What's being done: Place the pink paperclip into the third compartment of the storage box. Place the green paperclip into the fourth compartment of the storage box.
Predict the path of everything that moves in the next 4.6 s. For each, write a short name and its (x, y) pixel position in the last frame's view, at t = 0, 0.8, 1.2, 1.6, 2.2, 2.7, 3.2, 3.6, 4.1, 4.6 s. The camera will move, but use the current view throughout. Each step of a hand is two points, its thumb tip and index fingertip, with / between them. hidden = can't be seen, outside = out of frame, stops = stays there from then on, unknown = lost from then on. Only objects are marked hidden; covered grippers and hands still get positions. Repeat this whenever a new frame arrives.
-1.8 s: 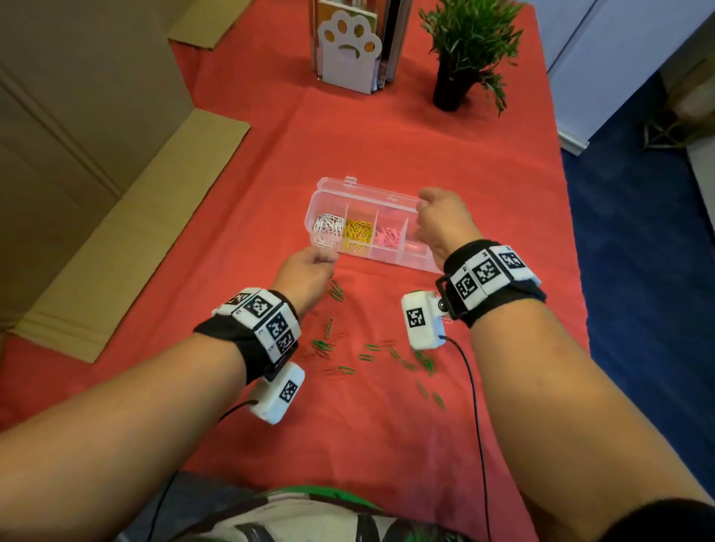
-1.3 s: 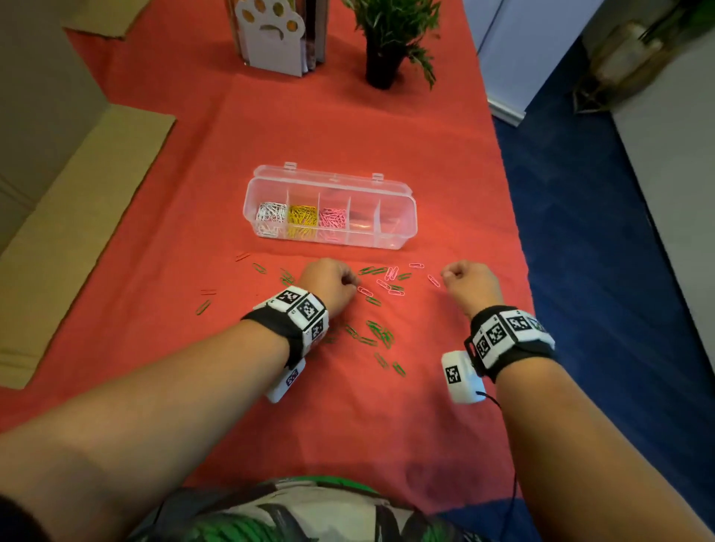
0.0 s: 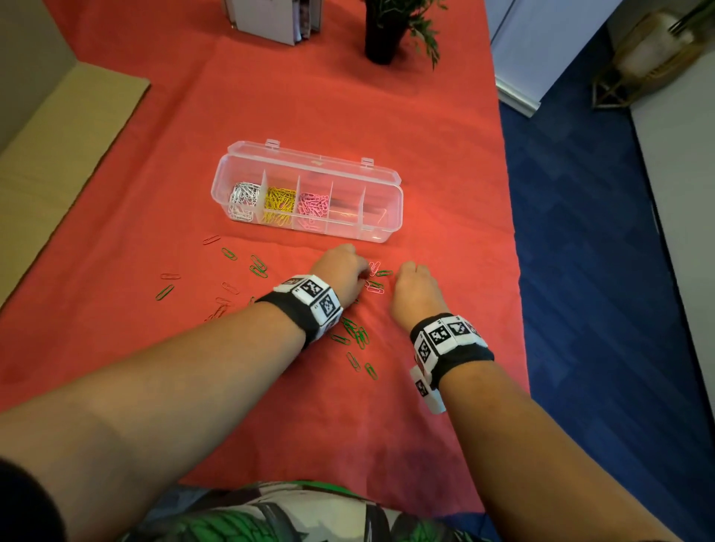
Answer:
bunch of pink paperclips: (373, 273) (373, 273) (378, 268) (374, 263) (311, 203) hidden hidden hidden hidden hidden
left hand: (363, 278)/(368, 270) (361, 259)/(364, 266) (379, 269)/(364, 265) (374, 264)/(370, 270) (327, 191)/(329, 186) (294, 214)/(305, 198) (286, 319)/(301, 307) (274, 331)/(291, 324) (236, 326)/(253, 320) (275, 345)/(282, 339)
right hand: (401, 283)/(403, 275) (374, 298)/(381, 287) (388, 310)/(393, 301) (410, 308)/(416, 305) (376, 262)/(378, 264) (373, 269)/(385, 265) (370, 269)/(369, 270) (320, 207)/(323, 209) (319, 189)/(314, 170) (368, 327)/(368, 331)

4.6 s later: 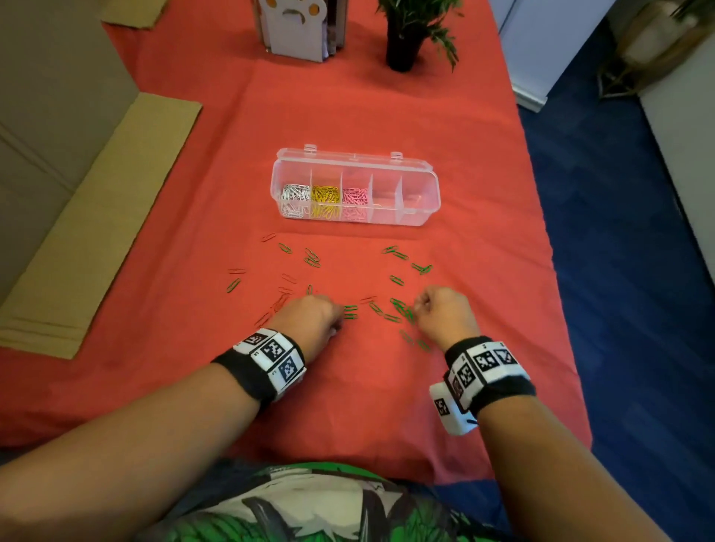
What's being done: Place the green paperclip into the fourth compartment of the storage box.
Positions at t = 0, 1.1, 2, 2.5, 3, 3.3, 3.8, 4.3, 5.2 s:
bunch of green paperclips: (403, 310) (394, 311) hidden hidden hidden hidden (424, 328) hidden hidden
left hand: (336, 326)/(341, 321) (357, 306)/(354, 298) (348, 288)/(355, 294) (358, 310)/(353, 315) (384, 295)/(385, 302) (366, 306)/(362, 304) (378, 311)/(376, 306) (334, 277)/(342, 267) (313, 247)/(308, 253)
right hand: (418, 307)/(418, 311) (394, 314)/(397, 304) (416, 323)/(415, 324) (402, 326)/(396, 336) (427, 311)/(423, 324) (423, 343)/(427, 329) (411, 311)/(412, 308) (389, 330)/(387, 317) (416, 194)/(400, 187)

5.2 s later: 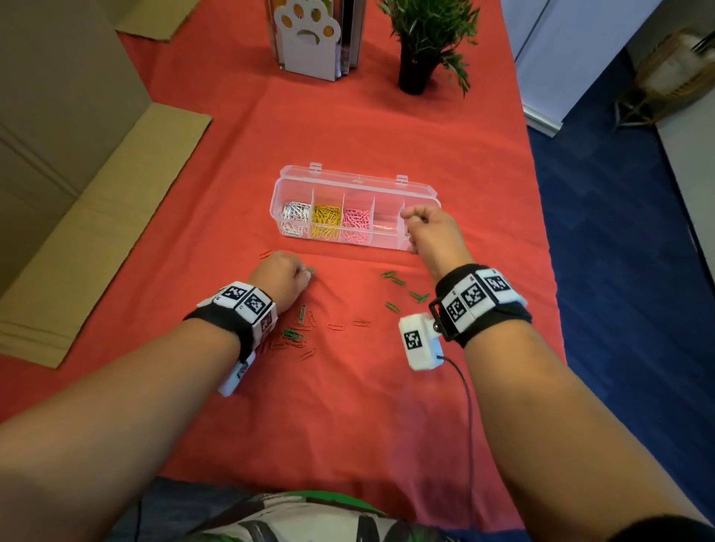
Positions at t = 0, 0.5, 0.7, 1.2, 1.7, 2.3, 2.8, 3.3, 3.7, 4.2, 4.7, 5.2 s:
clear plastic storage box: (356, 210) (355, 211) (344, 218) stops
bunch of green paperclips: hidden hidden hidden hidden hidden (279, 285) (252, 294) (228, 303) (239, 286) (281, 271) (260, 284) hidden
bunch of green paperclips: (392, 277) (392, 277) (392, 277) (392, 277) (392, 277) (382, 283) (398, 295) (414, 310) (400, 313) (379, 318) (356, 324) (361, 313)
left hand: (308, 269)/(304, 275) (339, 243)/(332, 254) (375, 220)/(364, 234) (382, 217)/(395, 212) (389, 307)/(387, 308) (281, 275)/(291, 273) (236, 305)/(218, 306) (225, 310)/(210, 313) (236, 287)/(247, 288) (278, 272)/(283, 263) (265, 269)/(272, 277) (280, 296)/(274, 313)
right hand: (417, 223)/(401, 216) (430, 226)/(419, 204) (426, 247)/(424, 227) (443, 278)/(433, 267) (420, 305)/(423, 302) (385, 288)/(384, 283) (407, 290)/(394, 284) (418, 300)/(417, 304) (408, 309)/(417, 308) (417, 323)/(421, 315) (339, 305)/(334, 309) (314, 310)/(319, 292)

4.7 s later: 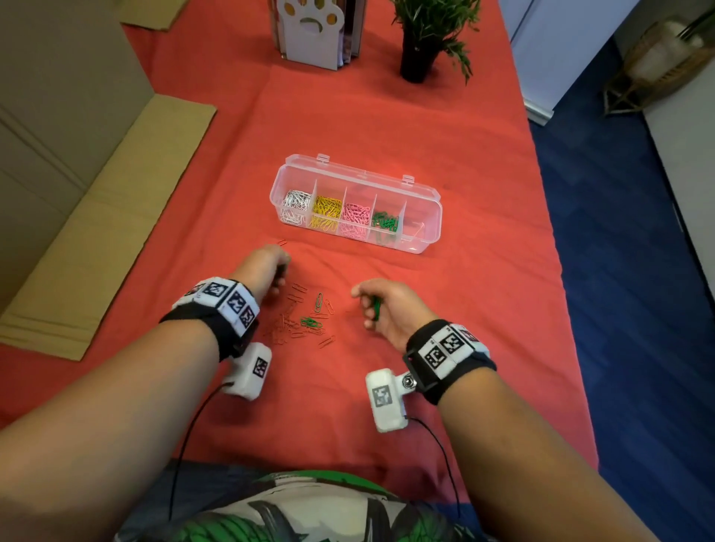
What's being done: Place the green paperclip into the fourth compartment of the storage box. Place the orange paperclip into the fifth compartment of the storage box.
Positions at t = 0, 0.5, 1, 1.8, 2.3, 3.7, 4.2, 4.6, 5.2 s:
bunch of green paperclips: (279, 272) hidden hidden (310, 317) (352, 214) hidden hidden hidden hidden
bunch of green paperclips: (377, 307) (380, 297) (384, 287) (413, 286) (431, 285) hidden hidden hidden hidden
left hand: (283, 256)/(291, 264) (300, 283)/(295, 299) (317, 294)/(313, 299) (303, 313)/(305, 310) (364, 233)/(364, 236) (262, 301)/(264, 294) (297, 336)/(297, 318) (285, 310)/(287, 303) (288, 304)/(302, 294)
right hand: (359, 289)/(355, 293) (332, 296)/(335, 279) (373, 286)/(366, 272) (357, 320)/(339, 324) (424, 276)/(414, 262) (390, 282)/(384, 283) (339, 333)/(341, 321) (373, 310)/(371, 311) (377, 304)/(374, 309)

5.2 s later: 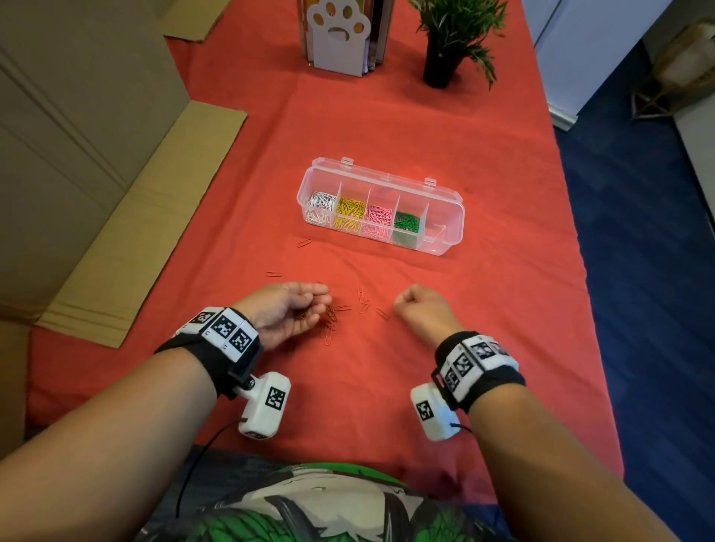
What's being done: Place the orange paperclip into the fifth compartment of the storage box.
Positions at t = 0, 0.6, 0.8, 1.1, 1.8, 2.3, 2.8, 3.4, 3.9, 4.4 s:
left hand: (312, 300)/(326, 291) (309, 339)/(279, 337) (302, 350)/(283, 341) (318, 328)/(307, 333) (322, 295)/(324, 280) (306, 290)/(312, 291) (334, 322)/(341, 297) (299, 285)/(307, 282) (274, 276)/(267, 256) (291, 276)/(294, 280)
right hand: (398, 303)/(396, 308) (393, 313)/(386, 304) (386, 309)/(380, 309) (385, 310)/(379, 309) (366, 309)/(359, 296) (390, 301)/(377, 300) (369, 309)/(374, 298) (369, 289)/(364, 289) (319, 330)/(323, 315) (373, 304)/(364, 294)

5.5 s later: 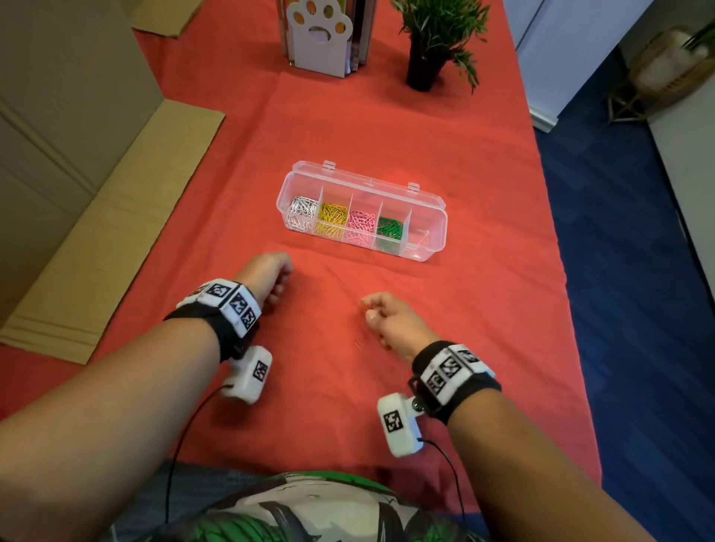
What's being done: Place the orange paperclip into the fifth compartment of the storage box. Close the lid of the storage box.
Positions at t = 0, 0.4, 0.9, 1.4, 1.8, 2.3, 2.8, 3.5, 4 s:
clear plastic storage box: (362, 213) (362, 213) (362, 213) (362, 213) (362, 213) (367, 215) (370, 231) stops
bunch of orange paperclips: hidden (397, 316) (429, 321) (477, 320) (432, 237) (432, 237) (432, 237) hidden hidden
left hand: (292, 267)/(291, 274) (348, 314)/(346, 327) (364, 335)/(359, 345) (445, 201)/(447, 198) (358, 182)/(350, 161) (285, 202)/(288, 199) (283, 221)/(288, 215) (305, 220)/(296, 213) (303, 221)/(292, 216)
right hand: (369, 314)/(359, 307) (393, 297)/(384, 302) (425, 305)/(418, 295) (471, 305)/(462, 294) (492, 222)/(474, 208) (442, 221)/(443, 204) (456, 249)/(450, 210) (422, 265)/(428, 233) (362, 259)/(366, 214)

